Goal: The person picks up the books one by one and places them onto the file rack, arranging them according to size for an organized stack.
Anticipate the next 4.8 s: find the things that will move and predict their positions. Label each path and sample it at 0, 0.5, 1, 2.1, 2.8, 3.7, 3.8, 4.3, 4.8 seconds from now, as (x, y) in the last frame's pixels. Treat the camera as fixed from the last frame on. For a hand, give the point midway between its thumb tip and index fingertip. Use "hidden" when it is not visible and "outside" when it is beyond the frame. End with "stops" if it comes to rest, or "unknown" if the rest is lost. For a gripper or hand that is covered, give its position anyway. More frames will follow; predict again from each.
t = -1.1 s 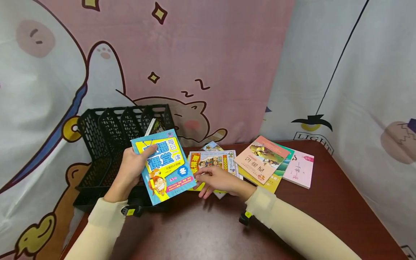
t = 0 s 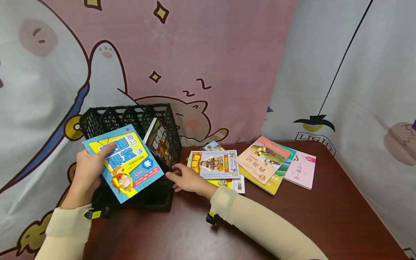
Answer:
blue book with yellow cartoon cover: (124, 162) (112, 156) (122, 145) (134, 137) (135, 133) (141, 142) (141, 143) (144, 141) (144, 140)
left hand: (114, 144) (102, 139) (115, 134) (133, 131) (133, 123) (145, 133) (145, 135) (149, 139) (144, 136)

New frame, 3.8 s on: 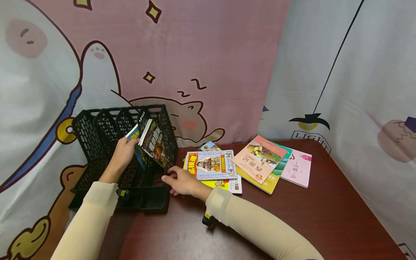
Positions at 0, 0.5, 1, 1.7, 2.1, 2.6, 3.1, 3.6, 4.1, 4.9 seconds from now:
peach-pink illustrated book: (260, 159) (260, 159) (260, 159) (260, 159) (260, 159) (260, 159) (262, 158) (259, 160) (259, 158) (239, 145)
left hand: (140, 137) (145, 141) (139, 138) (171, 150) (212, 164) (237, 157) (241, 160) (245, 160) (247, 153) (226, 148)
right hand: (165, 176) (166, 177) (168, 178) (189, 171) (212, 161) (250, 158) (273, 168) (277, 165) (277, 165) (250, 151)

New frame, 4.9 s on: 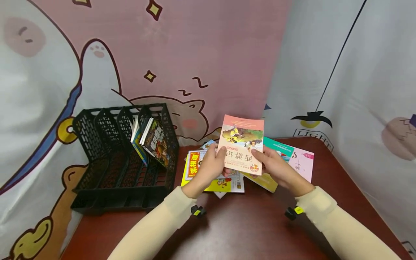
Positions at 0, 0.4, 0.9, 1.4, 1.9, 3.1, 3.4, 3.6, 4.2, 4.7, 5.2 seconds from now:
peach-pink illustrated book: (241, 144) (223, 159) (216, 161) (220, 166) (226, 173) (227, 157) (226, 158) (226, 163) (229, 178) (229, 178) (225, 162)
left hand: (228, 148) (214, 160) (206, 160) (212, 159) (218, 163) (210, 152) (208, 152) (210, 155) (217, 164) (214, 161) (205, 149)
right hand: (252, 150) (234, 160) (230, 165) (245, 146) (238, 153) (248, 151) (248, 151) (249, 148) (241, 162) (240, 163) (243, 158)

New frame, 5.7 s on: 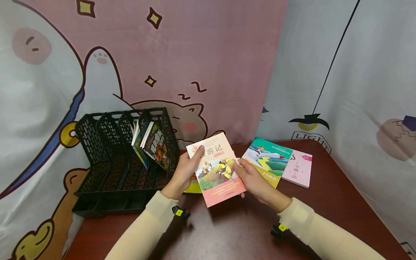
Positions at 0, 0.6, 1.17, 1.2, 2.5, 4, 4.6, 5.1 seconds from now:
peach-pink illustrated book: (216, 169) (208, 172) (183, 171) (181, 171) (123, 170) (125, 140) (136, 138) (140, 143)
left hand: (207, 148) (200, 151) (175, 150) (173, 150) (108, 154) (115, 132) (132, 144) (138, 136)
right hand: (234, 167) (223, 174) (211, 186) (210, 186) (175, 184) (167, 178) stops

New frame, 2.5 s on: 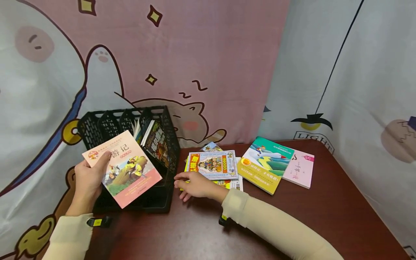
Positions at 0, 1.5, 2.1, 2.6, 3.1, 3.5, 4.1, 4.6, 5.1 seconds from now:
peach-pink illustrated book: (122, 168) (124, 139) (135, 136) (139, 141) (141, 142) (140, 137) (132, 141) stops
left hand: (109, 151) (115, 131) (133, 142) (139, 134) (141, 136) (139, 135) (159, 140) (188, 150) (197, 152)
right hand: (175, 183) (167, 176) (166, 176) (166, 175) (166, 175) (168, 175) (174, 184) (185, 174) (216, 156)

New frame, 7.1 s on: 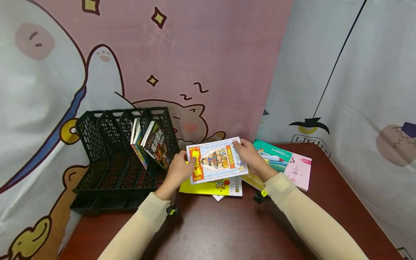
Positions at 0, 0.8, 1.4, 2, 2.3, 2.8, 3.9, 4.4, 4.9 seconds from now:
white-lavender book with red and yellow title: (216, 160) (218, 161) (217, 176) (213, 163) (208, 163) (205, 169) (170, 165) (146, 162) (133, 163)
left hand: (194, 156) (195, 151) (201, 154) (194, 149) (196, 147) (198, 151) (161, 150) (135, 148) (120, 150)
right hand: (235, 141) (239, 146) (227, 166) (228, 156) (224, 157) (218, 166) (201, 177) (185, 179) (171, 175)

